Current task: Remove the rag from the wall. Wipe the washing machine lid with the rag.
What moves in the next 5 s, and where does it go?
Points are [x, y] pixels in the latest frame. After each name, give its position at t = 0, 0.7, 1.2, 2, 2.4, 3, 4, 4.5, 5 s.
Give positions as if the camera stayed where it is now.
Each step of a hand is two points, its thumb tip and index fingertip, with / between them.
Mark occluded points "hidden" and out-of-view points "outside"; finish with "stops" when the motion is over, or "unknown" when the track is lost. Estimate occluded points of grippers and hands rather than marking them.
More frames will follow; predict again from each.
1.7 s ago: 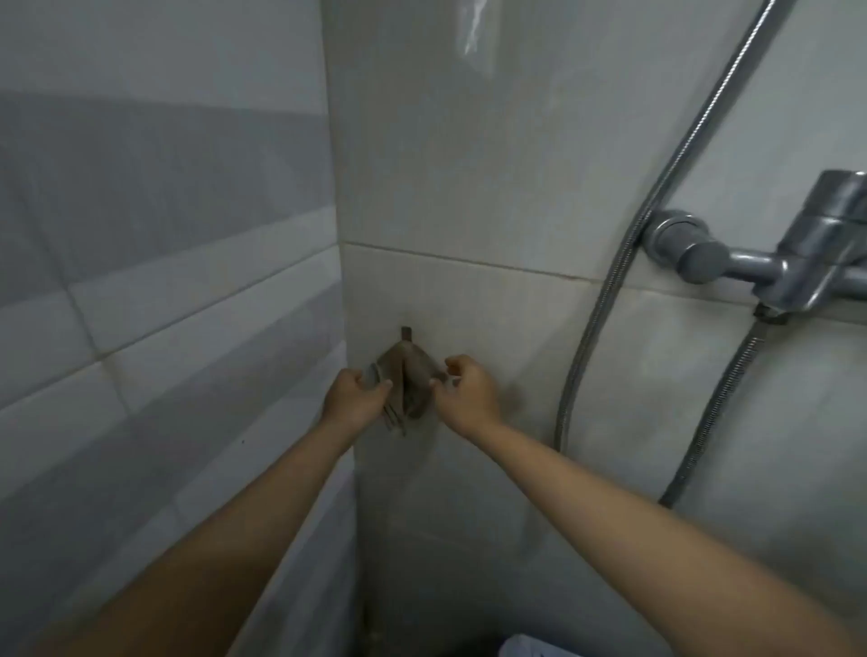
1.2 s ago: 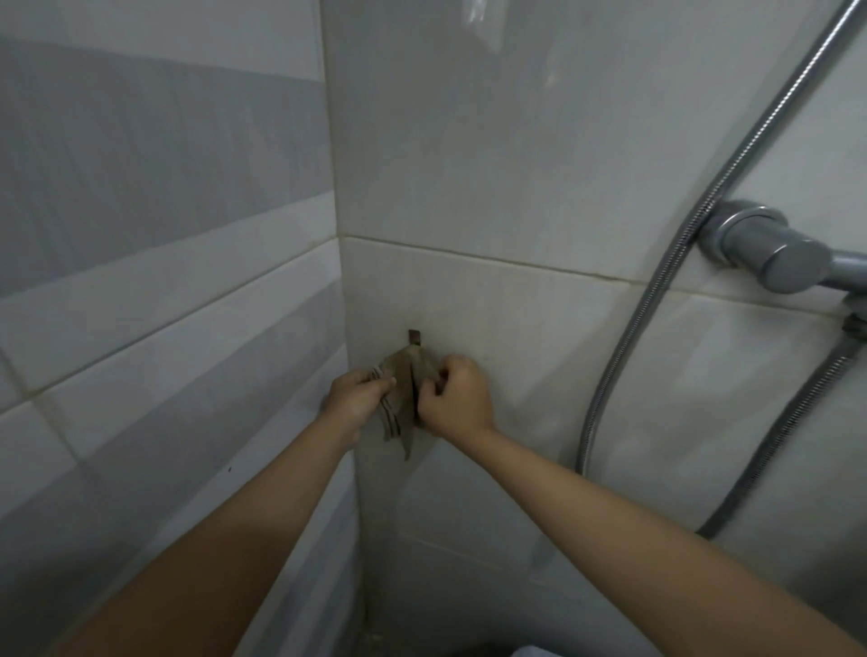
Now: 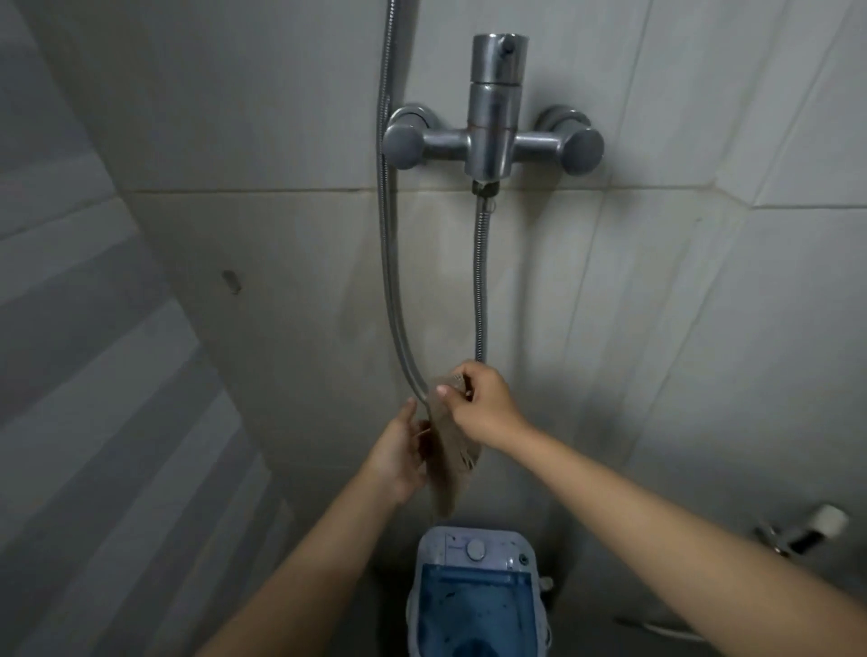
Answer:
brown rag: [448, 447] [485, 456] [477, 493] [473, 560] [474, 576] [440, 533] [414, 653] outside outside
left hand: [419, 401]/[451, 422] [471, 424]/[498, 419] [460, 491]/[465, 464] [462, 545]/[458, 542] [453, 584]/[444, 564] outside/[419, 582] outside/[419, 582] outside/[417, 586] outside/[427, 596]
right hand: [436, 387]/[447, 392] [478, 413]/[505, 395] [478, 484]/[480, 472] [493, 563]/[482, 544] [470, 576]/[472, 575] [452, 548]/[448, 533] outside/[413, 644] outside outside

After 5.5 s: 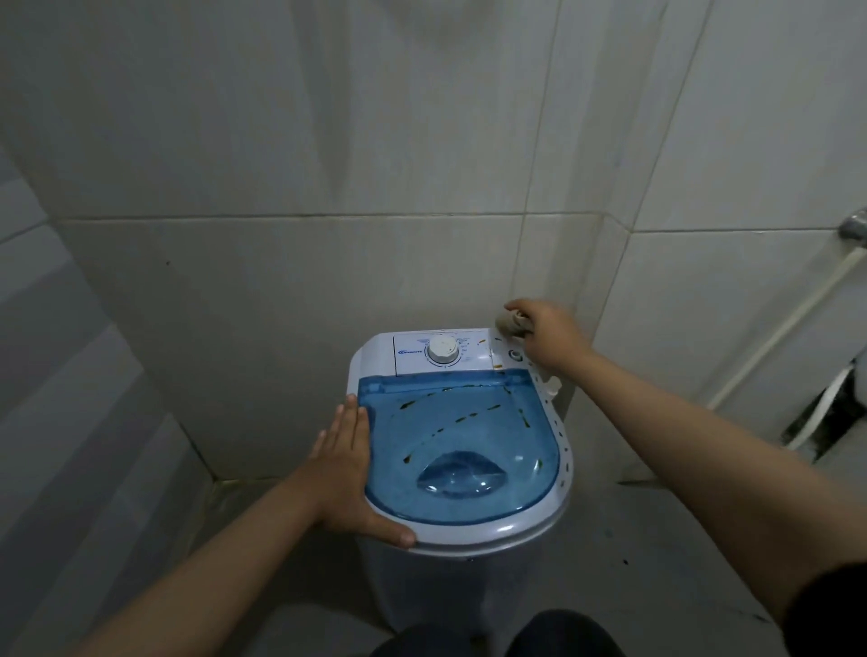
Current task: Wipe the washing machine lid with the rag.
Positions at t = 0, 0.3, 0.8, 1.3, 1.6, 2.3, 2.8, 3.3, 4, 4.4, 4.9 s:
brown rag: [513, 322] [517, 341] [551, 396] [574, 468] [561, 500] [474, 329] [491, 354] [456, 333] [438, 346] [455, 328] [385, 338]
right hand: [528, 341]/[505, 308] [530, 359]/[505, 334] [570, 414]/[535, 382] [591, 490]/[556, 443] [576, 524]/[545, 494] [494, 341]/[474, 324] [515, 355]/[489, 351] [475, 335]/[441, 323] [465, 356]/[435, 333] [469, 333]/[463, 338] [404, 343]/[389, 336]

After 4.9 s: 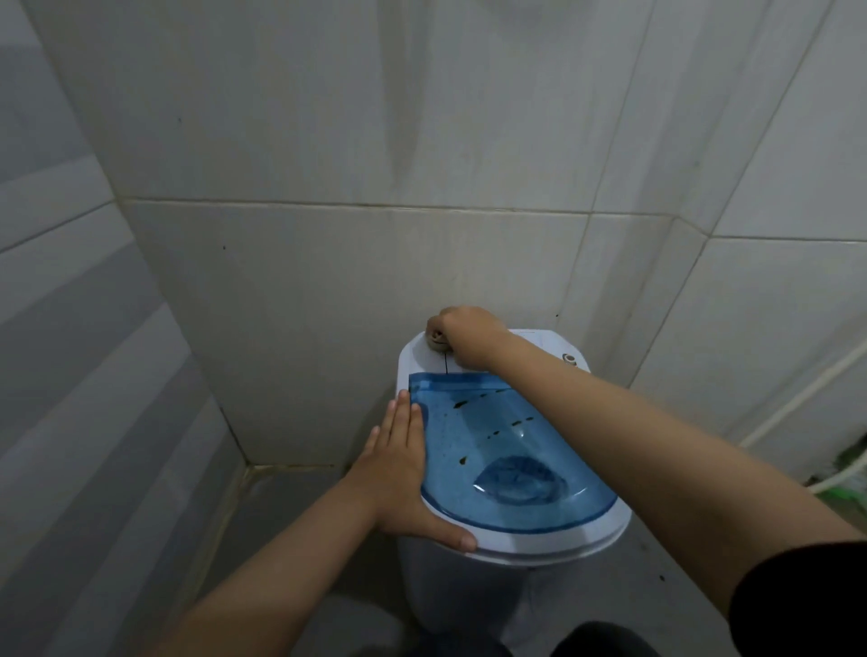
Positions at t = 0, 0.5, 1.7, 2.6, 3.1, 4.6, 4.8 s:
brown rag: [436, 335] [437, 380] [462, 477] [484, 377] [515, 427] [576, 463] [558, 487]
left hand: [475, 543]/[418, 397] [476, 543]/[419, 398] [479, 548]/[415, 399] [475, 543]/[417, 399] [481, 549]/[417, 398] [503, 534]/[453, 399] [504, 532]/[453, 398]
right hand: [456, 340]/[439, 333] [468, 386]/[429, 373] [476, 484]/[438, 457] [512, 378]/[471, 363] [550, 433]/[498, 420] [604, 491]/[565, 448] [579, 524]/[559, 492]

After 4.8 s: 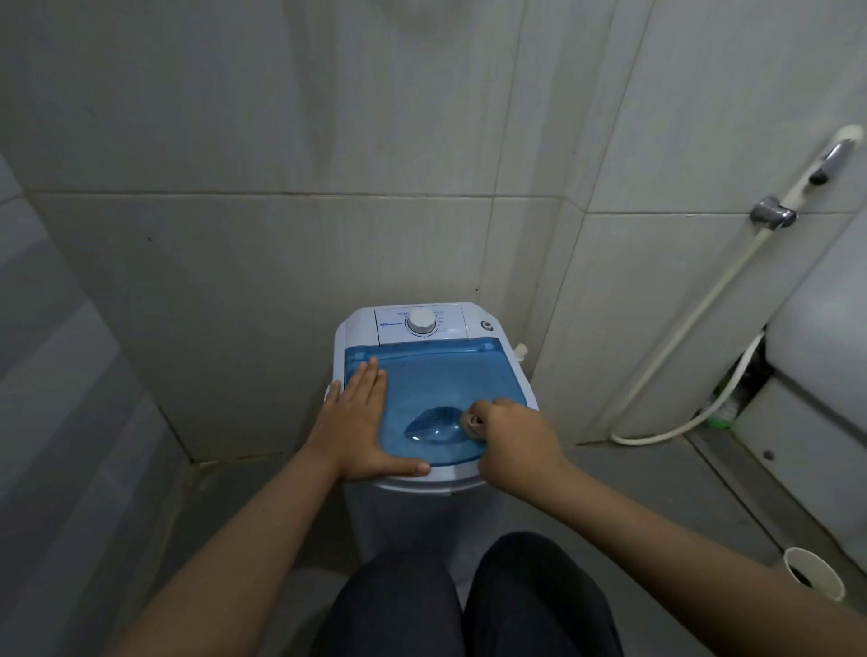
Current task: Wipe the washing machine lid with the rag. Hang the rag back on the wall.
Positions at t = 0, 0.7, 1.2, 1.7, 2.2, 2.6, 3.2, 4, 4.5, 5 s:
brown rag: [473, 424] [442, 337] [430, 416] [444, 418] [470, 396] [470, 366] [425, 297] outside hidden outside
left hand: [428, 463]/[384, 363] [425, 463]/[381, 363] [427, 463]/[383, 364] [427, 463]/[382, 365] [428, 462]/[384, 363] [443, 367]/[435, 350] [416, 279]/[419, 284] outside unknown
right hand: [490, 451]/[475, 429] [465, 345]/[450, 332] [445, 423]/[412, 405] [453, 414]/[423, 416] [478, 403]/[479, 405] [462, 369]/[462, 349] [444, 272]/[457, 252] outside unknown

